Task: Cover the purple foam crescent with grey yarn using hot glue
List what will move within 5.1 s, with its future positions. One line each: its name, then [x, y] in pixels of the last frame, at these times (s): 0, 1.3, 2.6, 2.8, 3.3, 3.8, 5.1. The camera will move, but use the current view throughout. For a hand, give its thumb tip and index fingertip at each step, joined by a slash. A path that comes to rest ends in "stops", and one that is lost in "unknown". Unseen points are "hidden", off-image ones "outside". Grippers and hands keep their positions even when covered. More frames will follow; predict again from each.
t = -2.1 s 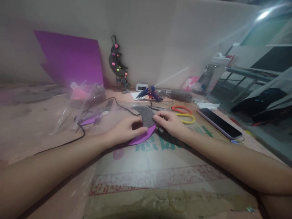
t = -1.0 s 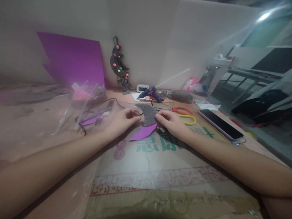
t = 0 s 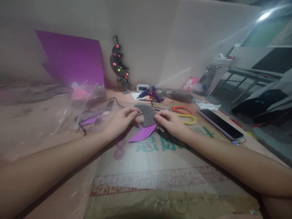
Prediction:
purple foam crescent partly wrapped in grey yarn: [149, 122] [149, 123] [145, 119] [144, 118] [146, 120] stops
left hand: [138, 113]/[140, 113] [135, 118]/[140, 114] [143, 117]/[137, 124] [141, 115]/[136, 122] [143, 119]/[137, 125] [143, 119]/[137, 125] [144, 119]/[140, 126]
right hand: [154, 117]/[157, 122] [154, 117]/[157, 122] [156, 114]/[153, 121] [152, 120]/[152, 122] [155, 115]/[156, 121] [157, 114]/[154, 117] [154, 119]/[155, 122]

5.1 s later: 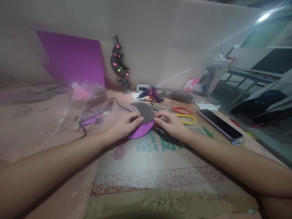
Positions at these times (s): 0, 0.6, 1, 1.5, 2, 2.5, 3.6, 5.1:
left hand: [144, 119]/[140, 126] [146, 125]/[144, 126] [147, 126]/[143, 127] [146, 123]/[142, 128] [147, 127]/[144, 126] [147, 126]/[143, 128] [147, 125]/[143, 128] [138, 111]/[138, 112]

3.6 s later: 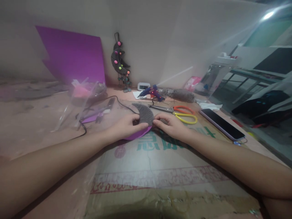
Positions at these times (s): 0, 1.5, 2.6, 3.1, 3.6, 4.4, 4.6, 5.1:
purple foam crescent partly wrapped in grey yarn: [146, 120] [148, 121] [148, 121] [150, 118] [145, 115] [148, 116] [146, 117] [146, 111]
grey yarn strand: [154, 122] [157, 119] [157, 119] [159, 116] [154, 121] [153, 125] [153, 127] [152, 130]
left hand: [148, 124]/[144, 126] [139, 110]/[139, 110] [140, 114]/[141, 113] [145, 114]/[141, 122] [142, 111]/[138, 119] [145, 116]/[143, 120] [143, 112]/[140, 119] [143, 111]/[141, 112]
right hand: [153, 121]/[153, 125] [156, 116]/[158, 121] [156, 117]/[158, 122] [158, 114]/[158, 119] [154, 119]/[153, 121] [159, 123]/[160, 127] [156, 124]/[155, 125] [152, 133]/[151, 126]

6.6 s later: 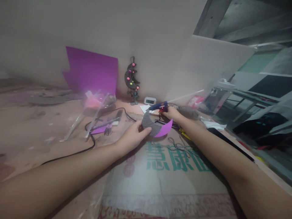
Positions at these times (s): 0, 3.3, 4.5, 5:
blue hot glue gun: [160, 107] hidden [180, 137] [181, 135]

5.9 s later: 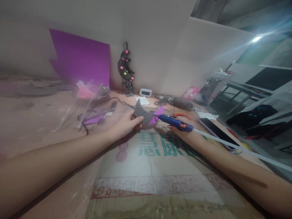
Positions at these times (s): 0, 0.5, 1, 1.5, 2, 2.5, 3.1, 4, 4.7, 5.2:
purple foam crescent partly wrapped in grey yarn: [148, 119] [148, 119] [149, 119] [150, 120] [150, 120] [152, 122] [152, 125] [151, 120] [149, 114] [151, 123]
blue hot glue gun: [175, 123] [175, 122] [177, 117] [179, 112] [182, 109] [182, 111] [167, 95] [152, 98] stops
grey yarn strand: [161, 137] [161, 137] [161, 137] [161, 137] [161, 137] [161, 137] [161, 137] [161, 137] [156, 134] [155, 143]
left hand: [145, 118]/[142, 120] [145, 119]/[143, 120] [145, 119]/[144, 120] [146, 119]/[144, 120] [146, 119]/[144, 121] [148, 120]/[144, 123] [149, 122]/[148, 124] [147, 120]/[147, 119] [146, 119]/[143, 119] [147, 125]/[147, 122]

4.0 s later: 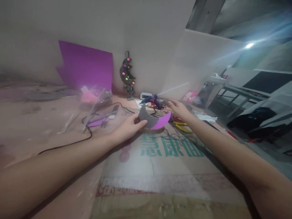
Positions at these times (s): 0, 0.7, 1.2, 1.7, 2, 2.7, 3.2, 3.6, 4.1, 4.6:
purple foam crescent partly wrapped in grey yarn: [152, 122] [150, 116] [152, 125] [152, 124] [153, 125] [152, 130] [153, 130] [156, 136] [153, 133] [153, 133]
grey yarn strand: [169, 134] [153, 132] [151, 139] [152, 140] [152, 140] [167, 126] [175, 123] [167, 121] [159, 126] [157, 130]
left hand: [148, 122]/[148, 121] [148, 120]/[144, 121] [148, 127]/[148, 124] [149, 126]/[149, 124] [148, 127]/[149, 124] [147, 129]/[148, 126] [148, 130]/[148, 127] [151, 135]/[151, 132] [149, 124]/[147, 128] [151, 123]/[149, 127]
right hand: [167, 102]/[165, 102] [153, 140]/[153, 141] [156, 142]/[156, 141] [156, 142]/[157, 141] [156, 143]/[156, 142] [169, 125]/[167, 128] [178, 122]/[178, 125] [170, 118]/[167, 118] [167, 123]/[160, 123] [160, 131]/[156, 130]

